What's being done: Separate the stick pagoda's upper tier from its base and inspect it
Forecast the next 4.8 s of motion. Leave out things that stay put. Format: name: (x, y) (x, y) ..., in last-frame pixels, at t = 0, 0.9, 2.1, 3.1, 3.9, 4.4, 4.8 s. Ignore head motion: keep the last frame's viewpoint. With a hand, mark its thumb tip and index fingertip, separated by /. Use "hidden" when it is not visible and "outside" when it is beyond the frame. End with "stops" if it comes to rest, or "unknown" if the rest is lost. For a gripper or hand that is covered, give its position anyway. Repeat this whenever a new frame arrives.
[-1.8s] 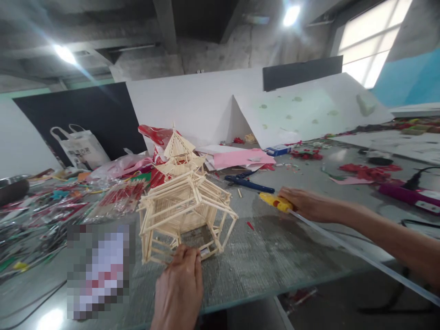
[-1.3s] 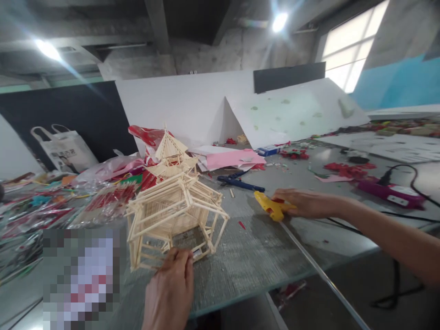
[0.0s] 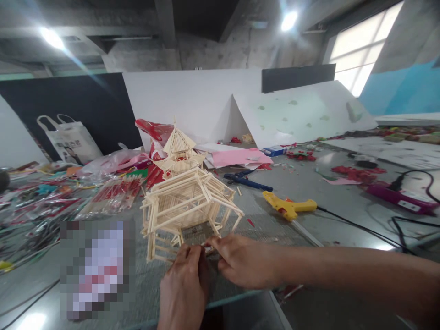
hexagonal stick pagoda base: (190, 218) (190, 216) (191, 216) (190, 215) (190, 205) stops
left hand: (197, 255)/(204, 258) (195, 258)/(204, 252) (195, 259)/(207, 249) (197, 263)/(202, 248) (160, 235)/(160, 213) (176, 205)/(184, 188) (190, 209)/(195, 191)
right hand: (220, 263)/(209, 252) (221, 264)/(207, 254) (221, 265)/(208, 254) (232, 267)/(219, 257) (226, 225)/(212, 207) (216, 200)/(207, 194) (200, 214)/(196, 208)

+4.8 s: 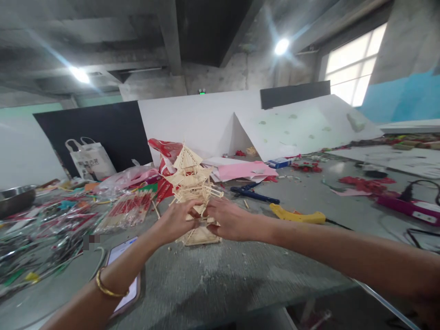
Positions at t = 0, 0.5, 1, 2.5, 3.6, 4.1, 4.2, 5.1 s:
left hand: (200, 221)/(204, 205) (199, 220)/(204, 200) (196, 213)/(201, 195) (192, 201)/(190, 193) (195, 218)/(199, 206) (192, 205)/(188, 197) (193, 205)/(187, 198) (190, 198)/(179, 196)
right hand: (210, 227)/(206, 220) (206, 226)/(201, 216) (208, 209)/(208, 216) (196, 213)/(195, 210) (199, 225)/(198, 211) (196, 211)/(189, 201) (196, 210)/(188, 198) (208, 177)/(204, 178)

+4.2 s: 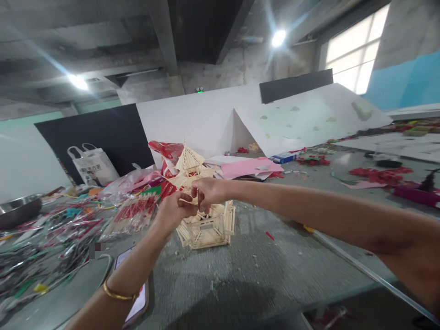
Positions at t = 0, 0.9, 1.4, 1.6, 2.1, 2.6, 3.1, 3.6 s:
left hand: (198, 208)/(192, 201) (195, 201)/(183, 199) (203, 218)/(195, 214) (203, 219)/(197, 214) (202, 222)/(203, 215) (206, 220)/(205, 218) (207, 224)/(211, 210) (206, 227)/(212, 206)
right hand: (202, 213)/(193, 201) (213, 178)/(208, 179) (214, 230)/(210, 222) (212, 230)/(209, 224) (211, 228)/(212, 229) stops

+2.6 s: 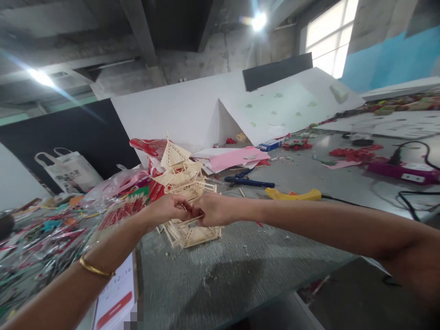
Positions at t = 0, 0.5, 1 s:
left hand: (193, 217)/(193, 214) (194, 222)/(199, 205) (194, 224)/(199, 201)

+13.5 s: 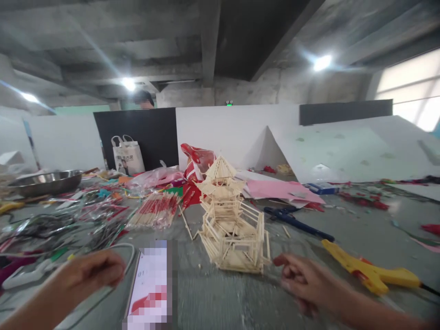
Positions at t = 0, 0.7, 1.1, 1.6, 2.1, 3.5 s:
hexagonal stick pagoda base: (235, 238) (235, 238) (235, 239) (244, 245) (242, 236) (235, 236)
right hand: (281, 286)/(272, 271) (277, 251)/(271, 244) (276, 250)/(267, 250) (274, 235)/(271, 237) (263, 221)/(257, 222) (224, 156)/(233, 166)

